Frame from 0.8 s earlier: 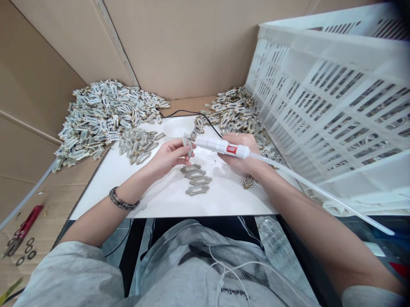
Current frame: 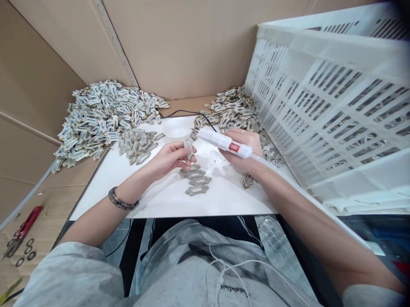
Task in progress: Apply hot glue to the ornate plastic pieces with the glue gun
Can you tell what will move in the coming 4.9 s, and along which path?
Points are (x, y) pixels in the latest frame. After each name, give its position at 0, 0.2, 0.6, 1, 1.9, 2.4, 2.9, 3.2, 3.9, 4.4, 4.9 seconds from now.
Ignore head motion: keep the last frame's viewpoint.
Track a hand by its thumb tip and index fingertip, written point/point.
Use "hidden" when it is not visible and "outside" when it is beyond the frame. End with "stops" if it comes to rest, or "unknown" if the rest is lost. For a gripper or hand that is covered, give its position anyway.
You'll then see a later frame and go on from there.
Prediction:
ornate hexagonal plastic piece: (188, 149) (191, 147) (187, 144) (182, 144) (188, 145) (189, 145) (189, 146) (188, 151) (131, 135) hidden hidden
left hand: (196, 151)/(195, 153) (196, 152)/(195, 156) (187, 148)/(186, 149) (185, 145)/(183, 146) (192, 147)/(189, 144) (191, 147)/(190, 144) (191, 148)/(190, 146) (191, 153)/(188, 151) (129, 132)/(131, 133) (185, 158)/(187, 152) (177, 155)/(179, 155)

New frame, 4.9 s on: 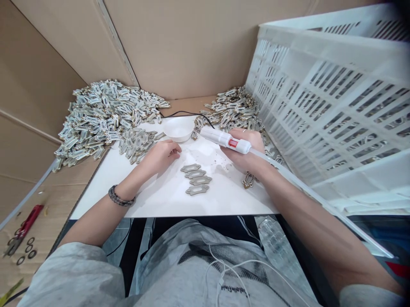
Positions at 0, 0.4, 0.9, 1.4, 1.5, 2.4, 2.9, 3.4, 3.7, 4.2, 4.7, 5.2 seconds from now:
white hot glue gun: (226, 141) (226, 140) (226, 140) (223, 143) (223, 144) (223, 149) (222, 148) (222, 148) (223, 148) (231, 139) (225, 145) (224, 147)
ornate hexagonal plastic piece: (190, 168) (190, 168) (191, 167) (190, 151) (190, 147) (187, 148) (188, 149) (187, 150) (184, 149) (183, 144) (182, 142) (188, 145)
left hand: (178, 155)/(180, 155) (179, 152)/(181, 154) (192, 167)/(191, 165) (192, 154)/(190, 152) (193, 152)/(189, 151) (194, 152)/(186, 146) (195, 149)/(188, 146) (193, 150)/(187, 147) (189, 150)/(186, 148) (188, 147)/(186, 146) (187, 144)/(185, 143) (193, 146)/(190, 147)
right hand: (223, 146)/(234, 149) (223, 146)/(234, 148) (224, 145)/(234, 149) (220, 148)/(231, 151) (220, 149)/(231, 152) (221, 154)/(228, 155) (221, 154)/(229, 154) (220, 153)/(231, 154) (222, 153)/(232, 153) (226, 146)/(236, 148) (223, 151)/(233, 152) (222, 153)/(232, 153)

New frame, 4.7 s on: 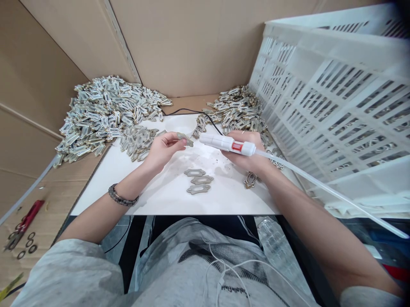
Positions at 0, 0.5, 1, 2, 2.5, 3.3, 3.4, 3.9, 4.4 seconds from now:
ornate hexagonal plastic piece: (185, 140) (191, 143) (191, 143) (195, 154) (141, 134) hidden hidden hidden hidden
ornate hexagonal plastic piece: (195, 172) (195, 172) (195, 172) (195, 172) (195, 172) (195, 172) (195, 172) (195, 173) (191, 154)
left hand: (190, 142)/(187, 142) (196, 145)/(192, 146) (197, 146)/(193, 145) (195, 153)/(192, 155) (140, 125)/(138, 131) (197, 172)/(198, 170) (197, 172)/(199, 171) (197, 175)/(200, 173) (196, 157)/(192, 155)

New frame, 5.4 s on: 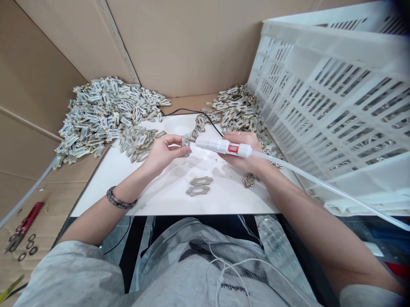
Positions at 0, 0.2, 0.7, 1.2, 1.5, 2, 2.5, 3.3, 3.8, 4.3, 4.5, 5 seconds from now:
left hand: (196, 149)/(189, 145) (195, 148)/(189, 145) (195, 148)/(188, 146) (195, 145)/(190, 143) (199, 153)/(193, 151) (197, 151)/(192, 152) (193, 148)/(190, 149) (195, 148)/(193, 142) stops

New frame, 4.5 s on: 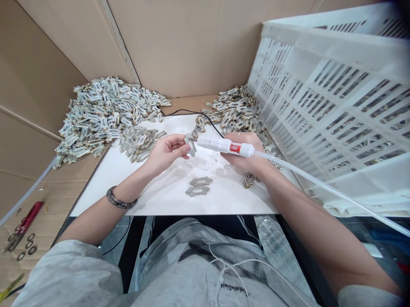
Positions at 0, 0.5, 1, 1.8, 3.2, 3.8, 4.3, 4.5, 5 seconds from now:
left hand: (194, 148)/(193, 142) (194, 147)/(193, 142) (194, 147)/(192, 142) (193, 145)/(191, 145) (168, 138)/(168, 138) (198, 177)/(198, 179) (199, 175)/(198, 177) stops

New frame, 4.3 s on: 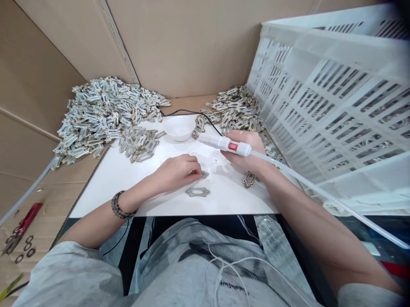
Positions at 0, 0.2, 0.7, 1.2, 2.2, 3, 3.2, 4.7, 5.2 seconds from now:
left hand: (199, 175)/(198, 177) (199, 171)/(198, 173) (199, 174)/(198, 175) (199, 173)/(198, 176) (200, 173)/(201, 174) (203, 174)/(200, 176) (204, 174)/(200, 176) (201, 177)/(199, 175) (199, 170)/(202, 169)

